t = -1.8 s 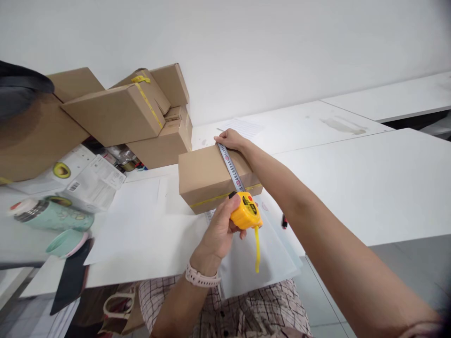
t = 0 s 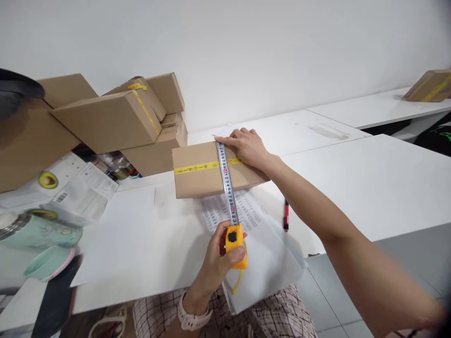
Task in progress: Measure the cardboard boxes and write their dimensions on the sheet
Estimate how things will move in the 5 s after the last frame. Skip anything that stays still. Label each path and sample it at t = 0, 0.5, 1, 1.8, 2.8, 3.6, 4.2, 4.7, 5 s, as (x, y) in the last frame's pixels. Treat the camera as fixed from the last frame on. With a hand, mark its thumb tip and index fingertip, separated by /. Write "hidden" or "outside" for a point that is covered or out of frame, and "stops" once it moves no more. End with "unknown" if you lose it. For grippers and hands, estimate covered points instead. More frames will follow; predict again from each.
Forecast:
yellow tape measure: (236, 247) (238, 247) (238, 264) (249, 273) (214, 179) (216, 166) stops
cardboard box with yellow tape: (218, 169) (218, 169) (217, 171) (223, 178) stops
red and black pen: (286, 216) (286, 216) (286, 216) (286, 216) (289, 217) (322, 215) (274, 200) (276, 205) (275, 206)
left hand: (245, 247)/(240, 230) (246, 247)/(242, 229) (249, 278)/(238, 245) (254, 289)/(242, 251) (222, 191)/(215, 170) (258, 226)/(256, 224) (263, 239)/(262, 223) stops
right hand: (231, 143)/(216, 139) (233, 142)/(216, 139) (221, 149)/(226, 143) (253, 152)/(237, 140) (289, 205)/(283, 198) (305, 203)/(299, 214) (257, 202)/(260, 206) (258, 207)/(266, 211) (258, 207)/(266, 211)

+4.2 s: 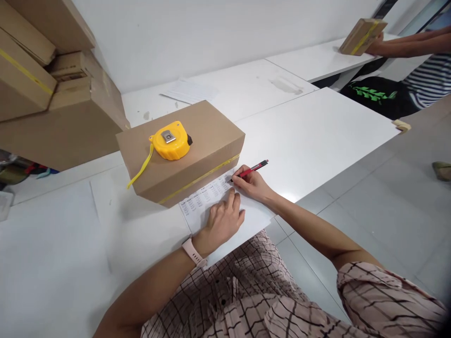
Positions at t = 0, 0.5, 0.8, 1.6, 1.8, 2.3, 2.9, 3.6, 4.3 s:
right hand: (231, 177)/(235, 179) (233, 181)/(242, 183) (233, 181)/(241, 183) (233, 181)/(241, 183) (233, 181)/(242, 183) (233, 180)/(242, 182) (234, 180)/(243, 182) (234, 179)/(243, 182) (260, 174)/(247, 164)

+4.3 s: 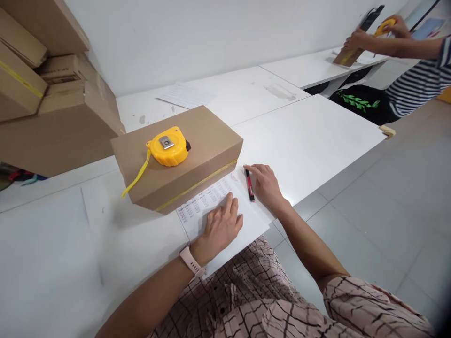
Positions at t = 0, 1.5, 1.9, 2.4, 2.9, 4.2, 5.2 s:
yellow tape measure: (169, 147) (166, 145) (181, 155) (102, 161) (68, 182) (222, 221) (137, 237)
red and black pen: (249, 184) (235, 185) stops
left hand: (239, 214)/(236, 199) (181, 157)/(153, 130) (180, 158)/(188, 155) (78, 165)/(102, 163) (44, 178)/(62, 185) (222, 247)/(230, 213) (133, 252)/(123, 228)
right hand: (257, 178)/(245, 168) (255, 174)/(246, 172) (264, 162)/(252, 158) (211, 100)/(220, 104) unknown

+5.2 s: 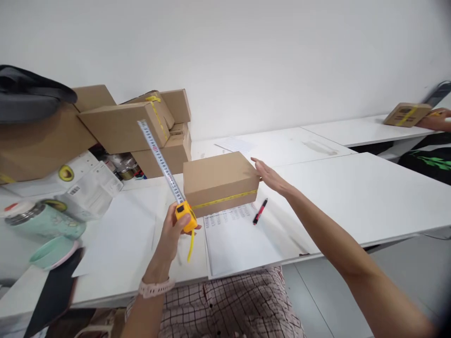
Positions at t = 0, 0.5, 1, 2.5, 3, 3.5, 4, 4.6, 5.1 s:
yellow tape measure: (186, 217) (179, 187) (235, 231) (228, 252) (233, 265) (235, 285) (223, 219) (214, 173) (221, 169)
cardboard box with yellow tape: (221, 183) (220, 172) (214, 170) (217, 179) (231, 175) stops
paper sheets with dimension table: (241, 239) (241, 239) (241, 239) (241, 239) (241, 239) (241, 239) (234, 239) (248, 234) (253, 231)
left hand: (190, 213)/(185, 205) (187, 182)/(181, 175) (239, 225)/(237, 221) (240, 262)/(227, 239) (245, 284)/(235, 251) (243, 314)/(227, 266) unknown
right hand: (256, 160)/(252, 158) (234, 143)/(232, 146) (231, 143)/(218, 132) (220, 160)/(223, 154) (243, 172)/(232, 169) (248, 224)/(244, 239) (231, 258)/(228, 236) (249, 258)/(243, 237) (259, 247)/(251, 232)

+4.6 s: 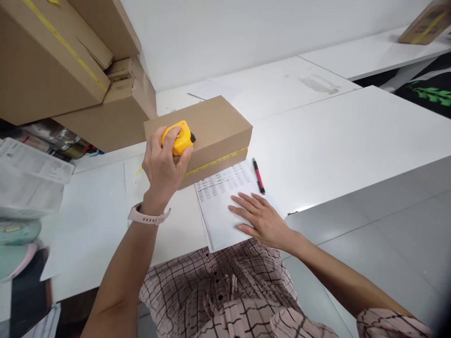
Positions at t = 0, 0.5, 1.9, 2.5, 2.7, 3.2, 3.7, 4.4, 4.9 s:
yellow tape measure: (180, 138) (189, 131) stops
red and black pen: (258, 176) (258, 176) (284, 184) (223, 187) (224, 184) (221, 187) stops
paper sheets with dimension table: (234, 203) (239, 199) (243, 195) stops
left hand: (188, 147)/(179, 129) (198, 139)/(187, 121) (241, 232)/(238, 212) (231, 236)/(232, 208) (227, 235)/(230, 207) stops
right hand: (237, 227)/(228, 208) (246, 216)/(237, 202) (293, 169)/(279, 177) (208, 186)/(212, 187) (211, 186)/(219, 191) (213, 191)/(220, 194) stops

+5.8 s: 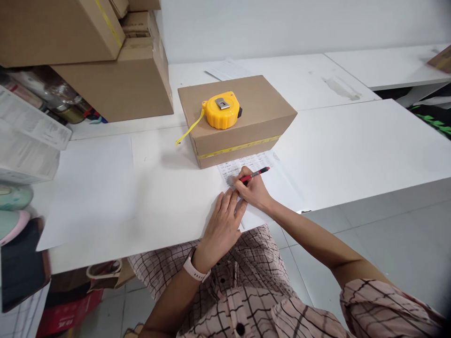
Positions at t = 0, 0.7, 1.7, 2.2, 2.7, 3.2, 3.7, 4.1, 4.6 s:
yellow tape measure: (223, 111) (223, 111) (223, 111) (222, 111) (241, 107) (152, 108) (157, 111) (157, 110) (266, 182)
red and black pen: (252, 176) (252, 175) (314, 168) (323, 171) stops
left hand: (237, 227)/(245, 200) (237, 227)/(246, 200) (234, 229)/(244, 204) (233, 125)/(216, 85) (257, 82)/(237, 88) (148, 84)/(150, 96) (155, 90)/(159, 102) (152, 89)/(156, 101) (317, 178)/(286, 171)
right hand: (233, 179)/(241, 184) (234, 178)/(240, 183) (297, 166)/(289, 157) (304, 162)/(294, 152) (298, 79)/(270, 91) (294, 64)/(302, 66) (276, 91)/(273, 92) (270, 88)/(278, 101) (226, 59)/(233, 74)

